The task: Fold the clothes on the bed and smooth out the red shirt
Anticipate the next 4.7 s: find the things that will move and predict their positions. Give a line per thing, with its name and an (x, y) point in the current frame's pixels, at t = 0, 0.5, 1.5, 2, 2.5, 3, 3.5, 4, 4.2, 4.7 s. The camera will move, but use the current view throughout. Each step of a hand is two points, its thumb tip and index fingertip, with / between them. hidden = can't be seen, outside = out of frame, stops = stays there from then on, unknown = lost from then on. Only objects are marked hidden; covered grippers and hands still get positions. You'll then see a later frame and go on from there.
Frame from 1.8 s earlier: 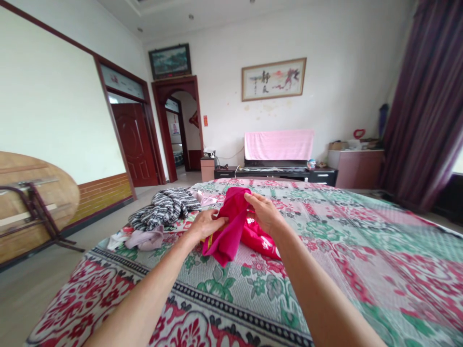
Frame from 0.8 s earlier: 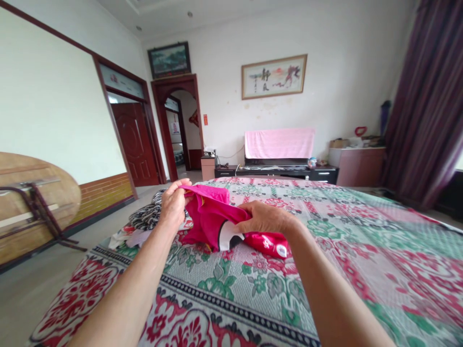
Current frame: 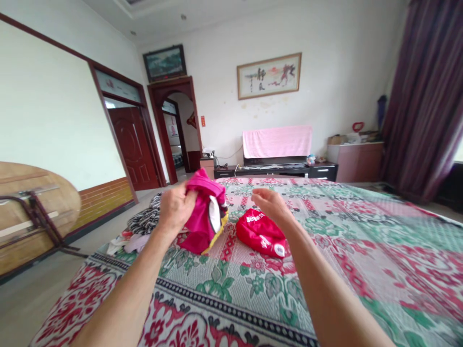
magenta shirt with yellow trim: (204, 212) (222, 225) (246, 212) (193, 199) (164, 192) (197, 204) (261, 227) (209, 164) (196, 174) (163, 200)
red printed T-shirt: (260, 233) (262, 216) (295, 210) (285, 212) (284, 212) (284, 212) (288, 220) (285, 213) stops
left hand: (194, 189)/(194, 196) (209, 200)/(209, 206) (198, 187)/(201, 182) unknown
right hand: (250, 198)/(248, 195) (267, 212)/(266, 212) (300, 206)/(302, 209) (290, 206)/(292, 209) (288, 206)/(289, 210) (288, 207)/(289, 210) (301, 209)/(301, 211) (291, 208)/(291, 209) stops

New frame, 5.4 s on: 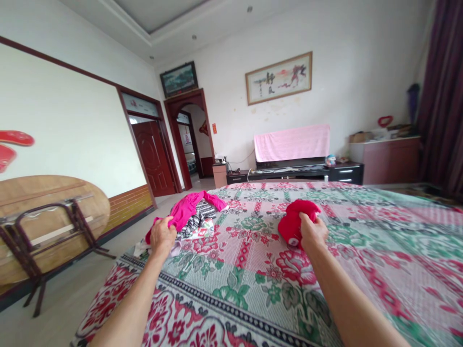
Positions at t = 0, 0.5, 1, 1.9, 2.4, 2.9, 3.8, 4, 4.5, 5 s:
magenta shirt with yellow trim: (184, 209) (182, 219) (167, 227) stops
red printed T-shirt: (295, 221) (295, 221) (271, 222) (242, 238) (248, 257) (249, 262) (264, 259) (268, 260) (275, 261) (269, 257)
left hand: (172, 223)/(172, 216) (169, 230)/(170, 224) (191, 220)/(195, 215) (221, 218)/(223, 219) (233, 233)/(233, 230) (232, 247)/(236, 244) (238, 257)/(251, 244) (243, 262)/(259, 255) (257, 270)/(260, 250) (239, 256)/(250, 243)
right hand: (301, 213)/(303, 216) (301, 214)/(303, 215) (280, 211)/(278, 213) (267, 221)/(267, 215) (278, 204)/(272, 201) (246, 236)/(247, 241) (288, 265)/(279, 239) (287, 264)/(279, 258) (311, 251)/(299, 242) (296, 261)/(284, 251)

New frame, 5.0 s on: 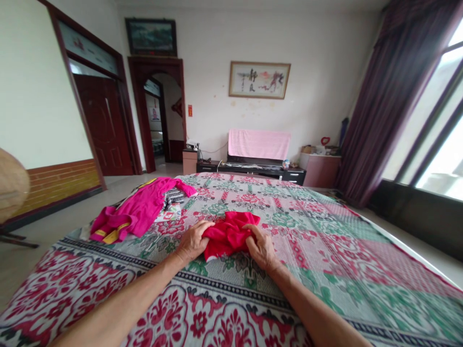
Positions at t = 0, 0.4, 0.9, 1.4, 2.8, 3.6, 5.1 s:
red printed T-shirt: (230, 235) (227, 237) (229, 235) (232, 195) (219, 227) (243, 177) (243, 198)
left hand: (204, 236)/(215, 225) (197, 233)/(207, 226) (200, 235)/(211, 230) (201, 176)/(205, 175) (198, 173)/(206, 173) (183, 139)/(190, 135) (178, 193)/(180, 191)
right hand: (250, 238)/(242, 231) (235, 260)/(235, 261) (240, 251)/(238, 250) (264, 173)/(255, 173) (256, 217)/(248, 213) (312, 117)/(311, 118) (316, 130)/(317, 132)

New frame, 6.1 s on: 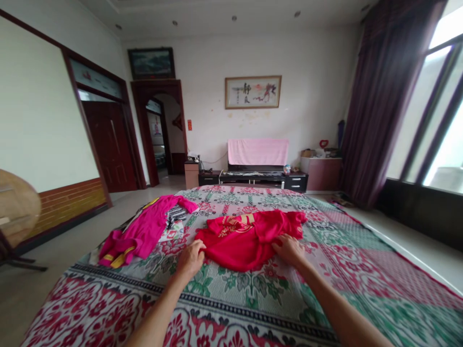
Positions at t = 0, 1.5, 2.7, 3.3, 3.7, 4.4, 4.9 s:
red printed T-shirt: (246, 239) hidden (153, 217) stops
right hand: (275, 243)/(276, 239) (264, 237)/(260, 235) (262, 238)/(259, 236) stops

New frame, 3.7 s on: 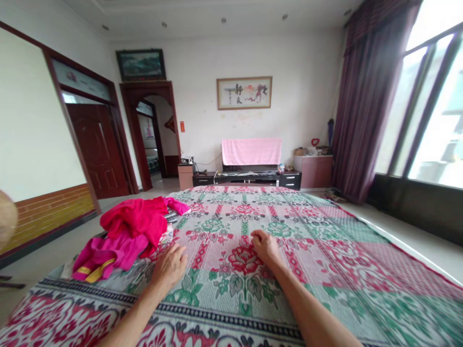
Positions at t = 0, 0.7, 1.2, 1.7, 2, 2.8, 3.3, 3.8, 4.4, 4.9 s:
red printed T-shirt: (137, 220) (137, 220) (137, 220) (137, 220) (137, 220) (142, 215) (203, 244) (201, 244) (239, 250) (237, 252)
left hand: (184, 253)/(186, 249) (184, 253)/(186, 251) (184, 254)/(186, 250) (183, 254)/(185, 254) (179, 248)/(182, 241) (167, 218)/(170, 217) (179, 234)/(182, 232) (178, 242)/(179, 240) (195, 234)/(196, 233) (196, 247)/(196, 250)
right hand: (256, 238)/(251, 236) (256, 238)/(250, 236) (256, 239)/(249, 236) (255, 238)/(250, 236) (255, 238)/(250, 237) (237, 240)/(234, 238) (247, 235)/(245, 233) (228, 243)/(227, 247) (289, 217)/(287, 213) (261, 230)/(255, 226)

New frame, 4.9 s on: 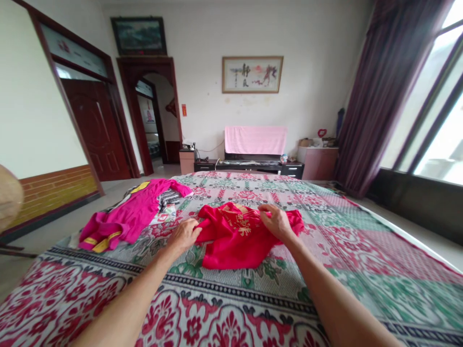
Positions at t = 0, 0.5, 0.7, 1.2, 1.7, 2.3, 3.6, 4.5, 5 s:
red printed T-shirt: (240, 234) (236, 237) (235, 236) (236, 237) (241, 232) hidden (237, 238) (251, 231) (244, 229)
left hand: (200, 227)/(199, 230) (185, 215)/(186, 211) (218, 232)/(213, 235) (218, 236)/(216, 238) (193, 209)/(191, 214) (216, 238)/(216, 244) (174, 206)/(175, 210) (225, 237)/(225, 220) (217, 218)/(218, 216)
right hand: (265, 213)/(260, 210) (272, 215)/(268, 208) (287, 214)/(287, 210) (288, 226)/(286, 222) (315, 218)/(310, 214) unknown

